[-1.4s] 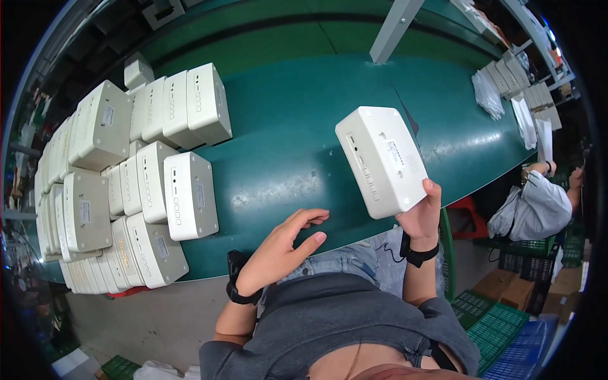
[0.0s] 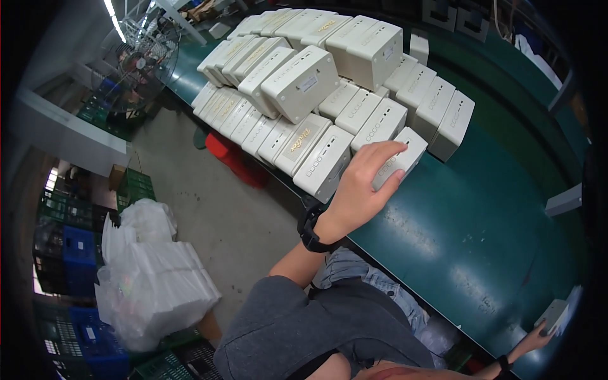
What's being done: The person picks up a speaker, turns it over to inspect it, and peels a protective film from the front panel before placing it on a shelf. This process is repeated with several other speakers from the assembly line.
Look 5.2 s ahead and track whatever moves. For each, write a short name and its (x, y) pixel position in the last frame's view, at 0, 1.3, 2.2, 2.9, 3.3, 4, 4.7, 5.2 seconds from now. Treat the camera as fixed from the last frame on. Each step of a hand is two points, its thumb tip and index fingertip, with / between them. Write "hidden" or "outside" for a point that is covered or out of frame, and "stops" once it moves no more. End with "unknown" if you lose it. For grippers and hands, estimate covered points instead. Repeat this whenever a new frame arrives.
cream rectangular speaker: (399, 160) (407, 144) (406, 152) stops
cream rectangular speaker: (419, 48) (419, 48) (419, 48) (437, 66) (478, 77) (501, 253) (497, 283) (488, 278)
left hand: (401, 177)/(404, 152) (416, 151)/(416, 123) (445, 98)/(442, 79) (453, 69)/(424, 43) (479, 64)/(468, 52) (455, 291)/(498, 241) (450, 318)/(486, 281) (451, 313)/(495, 232)
right hand: (545, 319)/(552, 321) (500, 296)/(512, 289) (496, 297)/(510, 290) (494, 298)/(507, 292) (493, 298)/(506, 293) (498, 290)/(483, 246) (501, 293)/(492, 253) (479, 314)/(506, 277)

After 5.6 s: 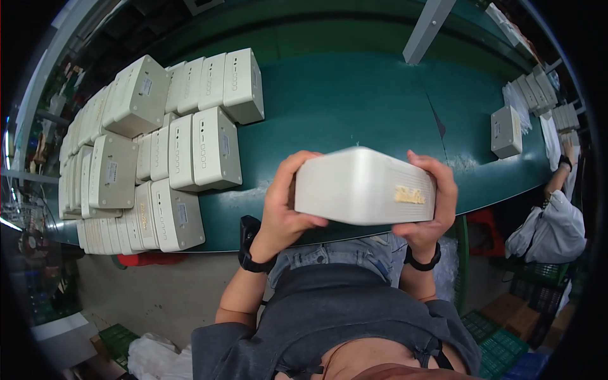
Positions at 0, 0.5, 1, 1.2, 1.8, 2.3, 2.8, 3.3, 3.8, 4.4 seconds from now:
cream rectangular speaker: (365, 187) (349, 158) (338, 179) (321, 176) (321, 195) (340, 190) (343, 169) (445, 155) (535, 172) (492, 135)
left hand: (330, 228)/(309, 151) (274, 157)/(316, 139) (290, 151)/(341, 147) (297, 152)/(351, 148) (299, 161)/(355, 154) (313, 194)/(321, 127) (366, 190)/(290, 120) (313, 217)/(287, 165) (343, 229)/(345, 196) (269, 174)/(253, 147)
right hand: (387, 240)/(428, 157) (367, 205)/(398, 148) (356, 228)/(398, 160) (367, 227)/(410, 161) (376, 224)/(403, 170) (406, 203)/(389, 153) (341, 225)/(369, 169) (462, 185)/(470, 151) (555, 213)/(551, 187) (501, 126)/(513, 117)

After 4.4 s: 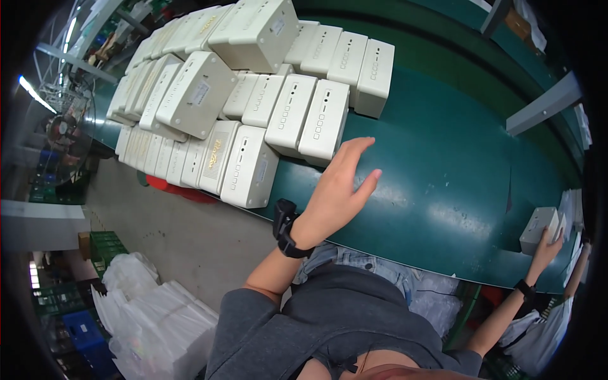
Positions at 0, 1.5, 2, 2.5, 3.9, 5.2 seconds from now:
cream rectangular speaker: (374, 77) (403, 160) (404, 162) (417, 187) (429, 195) (405, 217)
left hand: (377, 176)/(372, 144) (375, 198)/(405, 159) (373, 202)/(395, 167) (386, 216)/(395, 183) (404, 172)/(421, 171) (392, 169)/(410, 154)
right hand: (550, 228)/(562, 226) (454, 237)/(463, 224) unknown

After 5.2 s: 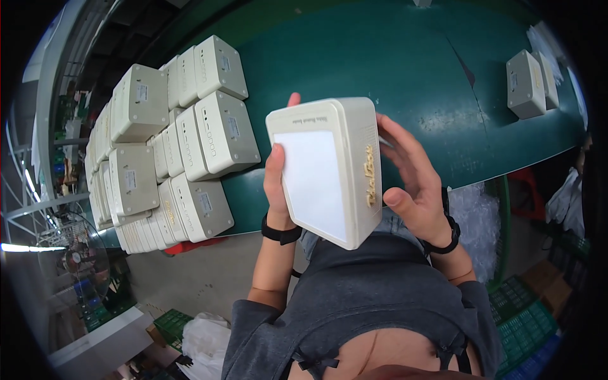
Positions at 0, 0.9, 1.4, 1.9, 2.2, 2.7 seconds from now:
cream rectangular speaker: (326, 171) (383, 151) (200, 172) (362, 103) (378, 108) (459, 88)
left hand: (269, 141)/(300, 106) (382, 217)/(284, 143) (193, 275)/(186, 155) (369, 188)/(268, 108) (377, 191)/(288, 108) (310, 178)/(274, 134)
right hand: (372, 202)/(387, 121) (394, 156)/(357, 134) (361, 221)/(352, 195) (389, 176)/(403, 124) (416, 155)/(397, 123) (468, 131)/(479, 106)

